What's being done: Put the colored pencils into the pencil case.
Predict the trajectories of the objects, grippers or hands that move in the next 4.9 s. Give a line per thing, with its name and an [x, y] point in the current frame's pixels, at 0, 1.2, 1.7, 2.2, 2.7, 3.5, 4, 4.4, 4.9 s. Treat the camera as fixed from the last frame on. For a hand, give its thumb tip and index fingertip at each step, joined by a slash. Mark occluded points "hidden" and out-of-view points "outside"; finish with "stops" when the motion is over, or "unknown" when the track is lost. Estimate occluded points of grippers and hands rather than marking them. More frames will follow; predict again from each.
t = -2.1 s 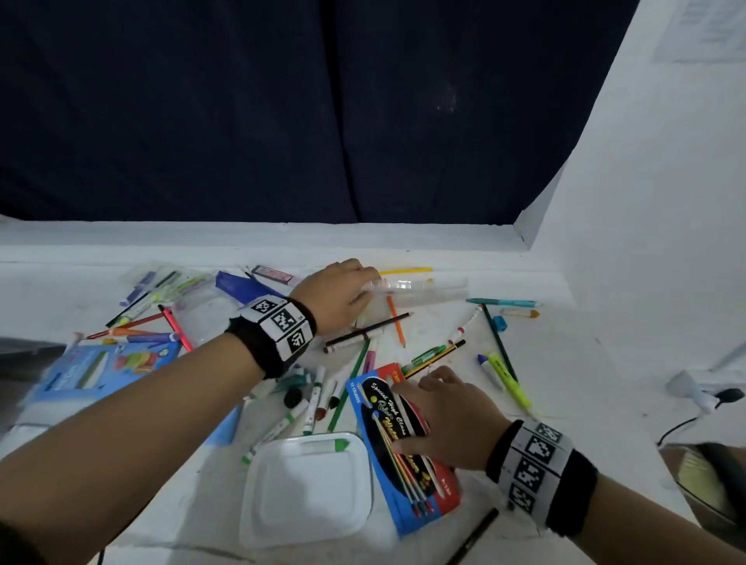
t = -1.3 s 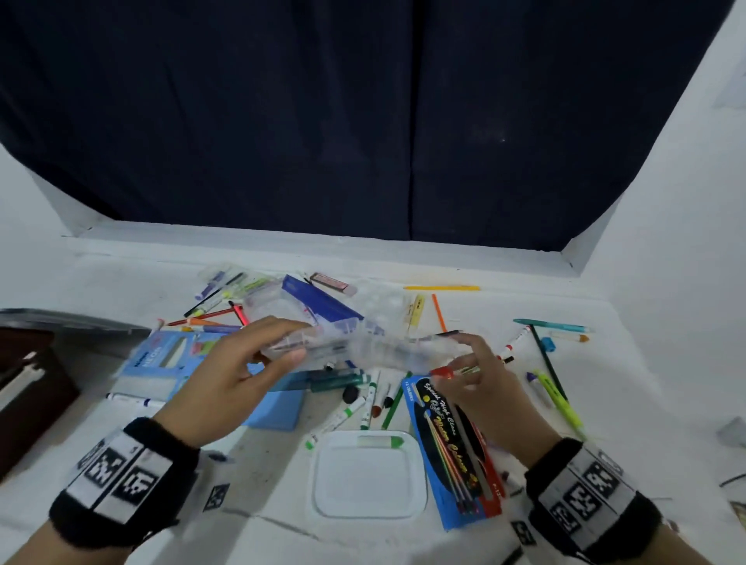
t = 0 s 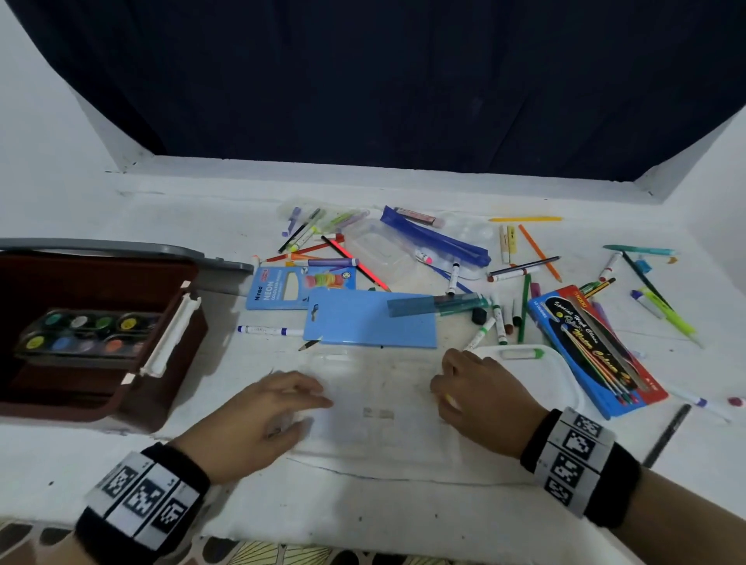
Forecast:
clear hinged marker case: [379, 414] [393, 367] stops
clear plastic tub: [379, 250] [379, 250] [379, 250] [379, 250] [379, 250] [385, 239] [418, 215] [470, 301] [504, 381]
left hand: [314, 425]/[337, 405] [336, 411]/[350, 361] [350, 384]/[367, 336] [363, 352]/[373, 312] [375, 252]/[402, 236] [374, 247]/[405, 211] [443, 236]/[422, 156] [478, 323]/[446, 243] [518, 406]/[481, 330]
right hand: [447, 399]/[450, 408] [456, 344]/[460, 335] [514, 299]/[507, 295] [515, 286]/[513, 282] [527, 356]/[512, 344] [525, 301]/[527, 304] [520, 345]/[520, 335] [538, 351]/[517, 328] [583, 370]/[551, 364]

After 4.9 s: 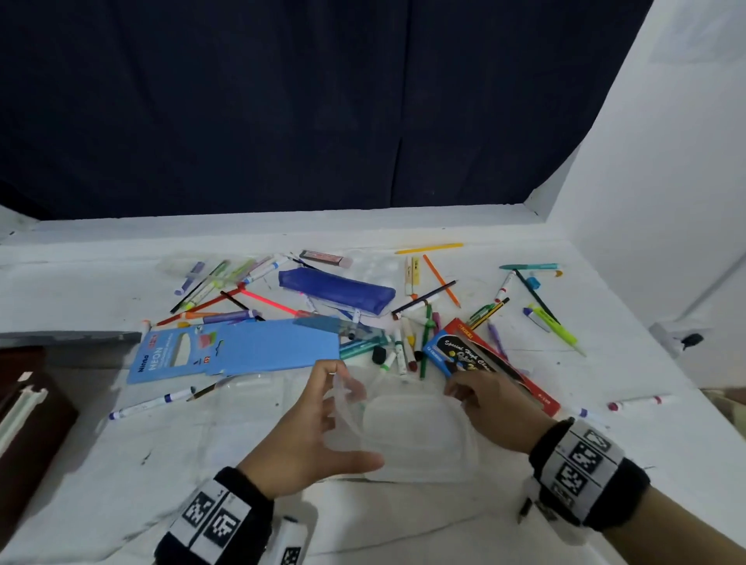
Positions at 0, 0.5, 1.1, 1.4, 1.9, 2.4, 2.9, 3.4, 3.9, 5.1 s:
clear plastic tub: [396, 425] [412, 437] [420, 417] [420, 410] [428, 404] stops
blue neon colored pencil box: [181, 353] [181, 353] [181, 353] [181, 353] [181, 353] [182, 337] [218, 315] [234, 259] [252, 308] [252, 337]
blue neon colored pencil box: [277, 345] [277, 345] [277, 345] [277, 345] [284, 347] [266, 350] [301, 300] [347, 264] [362, 284] [365, 302]
left hand: [384, 461]/[353, 382] [397, 478]/[388, 377] [406, 462]/[401, 370] [400, 455]/[397, 360] [254, 365]/[261, 332] [207, 356]/[216, 322] [208, 327]/[231, 307] [225, 257]/[223, 232] [211, 316]/[232, 292] [271, 356]/[250, 323]
right hand: [471, 400]/[444, 398] [458, 382]/[445, 380] [450, 384]/[443, 376] [444, 375]/[436, 360] [363, 345]/[354, 343] [286, 360]/[284, 330] [311, 291]/[307, 295] [377, 267]/[344, 246] [394, 301]/[380, 292] [357, 330]/[343, 280]

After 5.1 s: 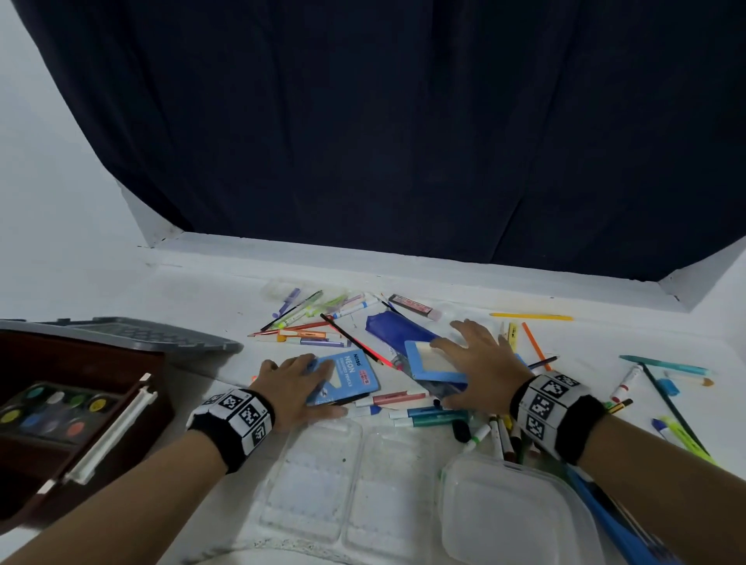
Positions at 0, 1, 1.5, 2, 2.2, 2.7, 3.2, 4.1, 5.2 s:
blue neon colored pencil box: [332, 380] [347, 357] [339, 343] [336, 350] [338, 355] [342, 364] [331, 380] [258, 492] outside
blue neon colored pencil box: [449, 362] [450, 350] [471, 334] [479, 351] [482, 355] [492, 362] [472, 374] [354, 445] [204, 492]
left hand: [349, 407]/[332, 362] [354, 406]/[359, 331] [350, 396]/[354, 319] [349, 407]/[356, 322] [346, 418]/[355, 327] [354, 426]/[357, 334] [344, 448]/[346, 346] outside/[276, 445] outside/[167, 557]
right hand: [439, 398]/[432, 338] [428, 389]/[418, 317] [419, 367]/[434, 292] [410, 395]/[416, 308] [416, 400]/[414, 308] [417, 412]/[415, 315] [431, 430]/[423, 321] [341, 517]/[317, 417] [285, 523]/[293, 472]

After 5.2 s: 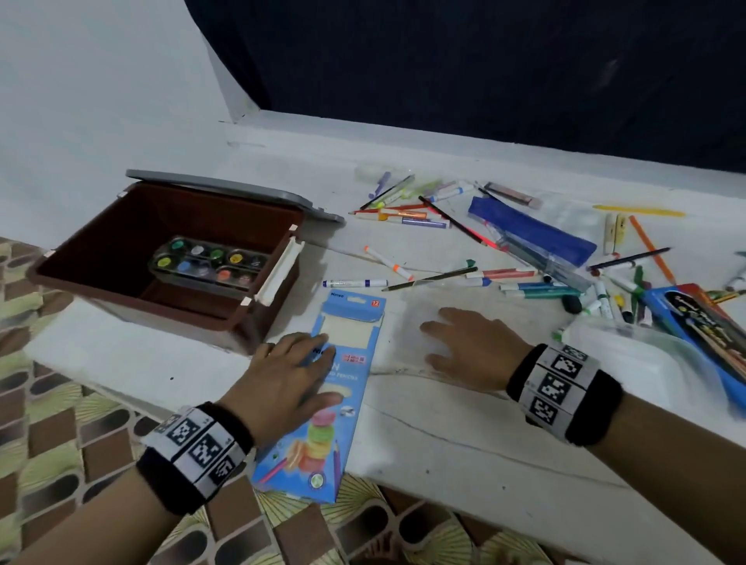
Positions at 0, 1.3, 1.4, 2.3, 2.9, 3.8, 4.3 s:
blue neon colored pencil box: [312, 419] [359, 351] stops
blue neon colored pencil box: [347, 330] [379, 283] stops
white marker with blue cap: [354, 283] [354, 283] [354, 283] [377, 234] [387, 212] [427, 254] [418, 319]
white marker with orange cap: [388, 263] [388, 263] [388, 263] [398, 238] [415, 244] [460, 288] [428, 338]
left hand: [337, 399]/[321, 374] [379, 339]/[385, 304] [380, 339]/[386, 305] [345, 266]/[350, 255] [353, 240]/[354, 234] [403, 298]/[417, 260] [415, 355]/[421, 326]
right hand: [425, 355]/[421, 322] [421, 360]/[422, 331] [423, 360]/[423, 331] [416, 252]/[406, 250] [411, 250]/[410, 245] [459, 263]/[460, 275] [428, 312]/[429, 306]

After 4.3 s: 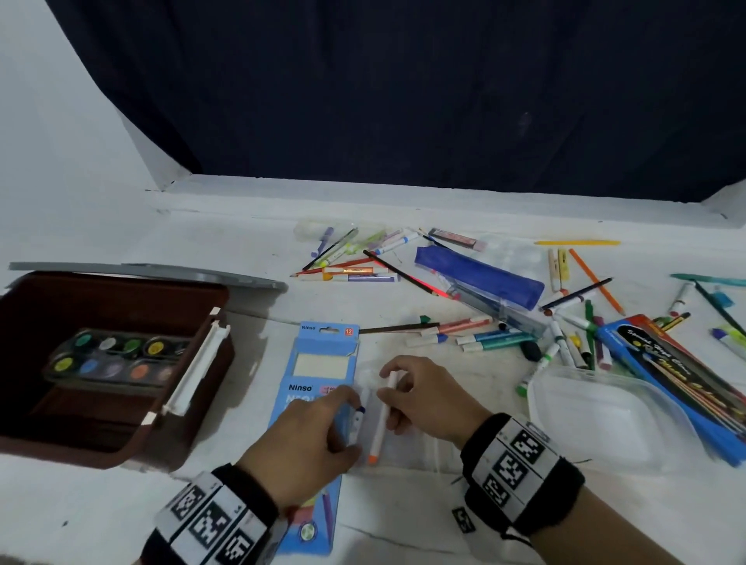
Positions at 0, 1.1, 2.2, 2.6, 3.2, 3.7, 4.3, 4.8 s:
red, blue and black watercolor box: [678, 379] [678, 379] [678, 379] [678, 379] [678, 379] [642, 380] [628, 302] [606, 300]
left hand: [369, 445]/[371, 408] [365, 445]/[372, 366] [364, 447]/[368, 378] [360, 447]/[364, 378] [467, 402]/[455, 389] [598, 383]/[555, 363] [564, 350]/[574, 335] [514, 307]/[522, 270]
right hand: [379, 387]/[381, 379] [357, 450]/[372, 401] [360, 448]/[380, 399] [367, 437]/[379, 399] [586, 358]/[584, 355] [690, 382]/[663, 366] [705, 341]/[695, 301] [660, 309]/[658, 287]

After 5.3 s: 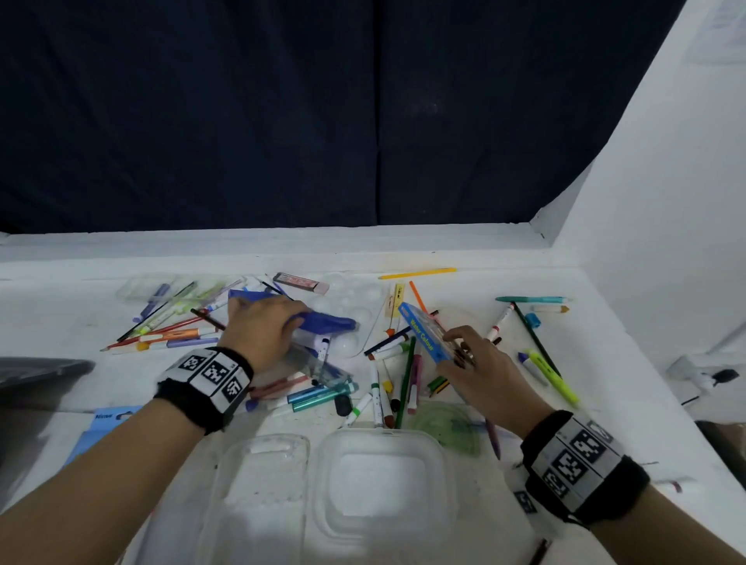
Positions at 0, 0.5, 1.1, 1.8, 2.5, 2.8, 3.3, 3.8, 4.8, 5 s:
red, blue and black watercolor box: [434, 338] [393, 325] [327, 324] [316, 325] [336, 302] [334, 340] [323, 477] [351, 514] outside outside
dark blue pencil pouch: [297, 316] [240, 357] [190, 394] stops
small clear plastic case: [169, 289] [169, 289] [169, 289] [189, 288] [197, 253] [176, 395] outside outside hidden hidden
left hand: [295, 315]/[308, 310] [201, 353]/[228, 350] [165, 384]/[197, 372] [208, 302]/[204, 284] [182, 263]/[185, 268] [181, 396]/[193, 395] outside outside outside outside
right hand: [438, 363]/[440, 341] [396, 357]/[394, 331] [323, 349]/[319, 324] [307, 362]/[307, 321] [312, 333]/[325, 289] [316, 386]/[326, 330] outside/[326, 489] outside/[357, 541] outside outside

